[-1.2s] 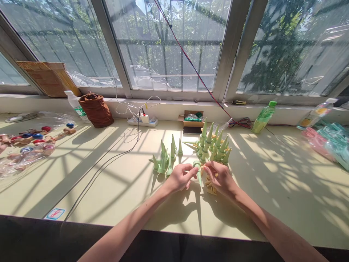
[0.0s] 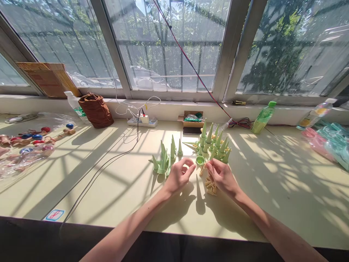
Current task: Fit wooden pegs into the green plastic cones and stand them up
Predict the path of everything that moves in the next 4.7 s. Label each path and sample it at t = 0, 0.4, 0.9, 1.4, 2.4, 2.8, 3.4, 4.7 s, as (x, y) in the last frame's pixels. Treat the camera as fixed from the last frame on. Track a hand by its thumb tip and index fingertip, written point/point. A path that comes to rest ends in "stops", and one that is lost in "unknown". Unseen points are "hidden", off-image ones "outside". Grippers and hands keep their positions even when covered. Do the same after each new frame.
green plastic cone: (200, 162) (196, 170) (195, 167) (196, 169) (199, 177) (198, 168) (197, 172) (199, 168)
small wooden peg: (204, 165) (201, 169) (201, 172) (201, 170) (202, 169) (203, 171) (202, 169) (204, 165)
left hand: (197, 166)/(195, 167) (196, 162)/(195, 182) (201, 173)/(195, 179) (200, 176)/(202, 172) (199, 172)/(195, 173) (199, 172)/(199, 165) (197, 164)/(194, 179) (195, 163)/(194, 174)
right hand: (206, 164)/(209, 173) (204, 170)/(203, 173) (205, 171)/(206, 177) (203, 171)/(212, 180) (205, 168)/(208, 176) (203, 167)/(211, 176) (204, 169)/(203, 174) (205, 166)/(206, 171)

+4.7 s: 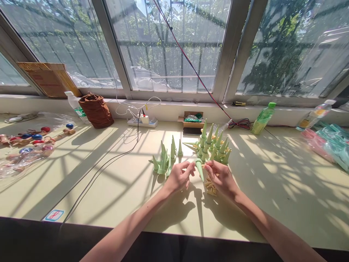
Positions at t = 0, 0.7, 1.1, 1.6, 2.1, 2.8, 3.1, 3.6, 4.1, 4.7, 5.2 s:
green plastic cone: (200, 169) (199, 175) (199, 168) (197, 173) (198, 166) (200, 170) (199, 176) (199, 169) (200, 166) (199, 169) (201, 172)
left hand: (196, 164)/(194, 174) (198, 173)/(199, 167) (198, 171)/(202, 163) (197, 166)/(193, 177) (199, 177)/(198, 176) (196, 165)/(195, 172) (200, 169)/(194, 177) (199, 174)/(202, 167) (197, 165)/(196, 170) (201, 176)/(199, 175) (197, 176)/(203, 169)
right hand: (205, 167)/(206, 172) (204, 168)/(212, 178) (204, 166)/(211, 176) (204, 171)/(204, 176) (203, 169)/(212, 179) (206, 166)/(210, 175) (205, 169)/(206, 177) (204, 166)/(211, 177) (206, 165)/(211, 175) (205, 169)/(214, 178) (203, 166)/(209, 178)

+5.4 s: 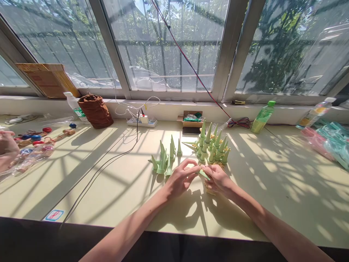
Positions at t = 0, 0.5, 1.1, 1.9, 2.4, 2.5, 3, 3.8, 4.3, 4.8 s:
green plastic cone: (203, 174) (196, 173) (196, 175) (199, 170) (194, 166) (195, 166) (192, 167) stops
left hand: (195, 174)/(203, 171) (197, 167)/(196, 164) (198, 171)/(197, 163) (196, 175)/(200, 163) (196, 169)/(197, 168) (194, 168)/(198, 167) (193, 168)/(196, 167) (193, 166)/(192, 160) stops
right hand: (200, 165)/(208, 177) (201, 166)/(208, 178) (201, 164)/(203, 177) (203, 161)/(206, 176) (203, 161)/(207, 176) (205, 161)/(208, 175) (206, 162)/(213, 174) (204, 171)/(203, 167) (200, 175)/(199, 171) (204, 169)/(203, 170)

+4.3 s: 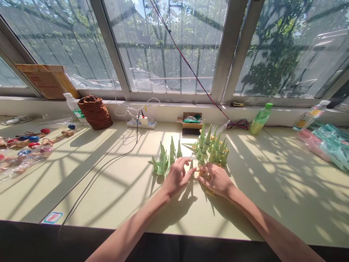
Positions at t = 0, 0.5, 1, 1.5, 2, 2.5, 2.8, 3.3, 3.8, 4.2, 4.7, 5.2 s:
right hand: (200, 176)/(199, 173) (204, 170)/(203, 172) (207, 169)/(203, 168) (205, 168)/(202, 169) (205, 168)/(202, 168) (204, 168)/(200, 167) (204, 169)/(200, 169) (202, 171)/(200, 171) (202, 170)/(201, 172) (202, 170)/(200, 170) (203, 169)/(203, 172) (204, 169)/(207, 179)

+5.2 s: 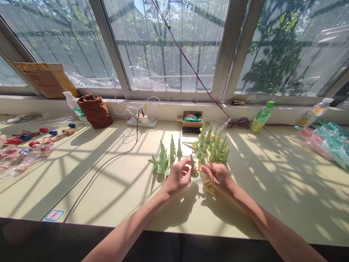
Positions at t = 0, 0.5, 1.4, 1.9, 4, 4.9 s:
right hand: (204, 167)/(207, 178) (201, 170)/(201, 173) (201, 170)/(202, 173) (201, 171)/(200, 169) unknown

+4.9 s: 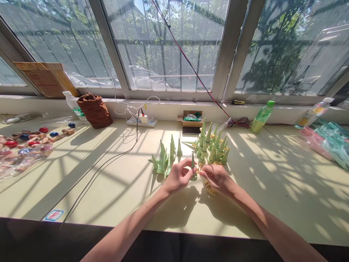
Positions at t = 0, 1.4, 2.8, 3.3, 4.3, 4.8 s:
green plastic cone: (193, 167) (191, 167) (194, 168) (194, 169) (189, 173) (189, 173)
left hand: (198, 170)/(197, 168) (197, 166)/(197, 165) (196, 172)/(199, 170) (197, 175)/(199, 170) (199, 175)/(198, 177) (198, 175)/(197, 178)
right hand: (202, 172)/(206, 179) (200, 173)/(200, 174) (201, 174)/(204, 178) (202, 174)/(205, 178) (201, 175)/(204, 180) (200, 176)/(204, 180)

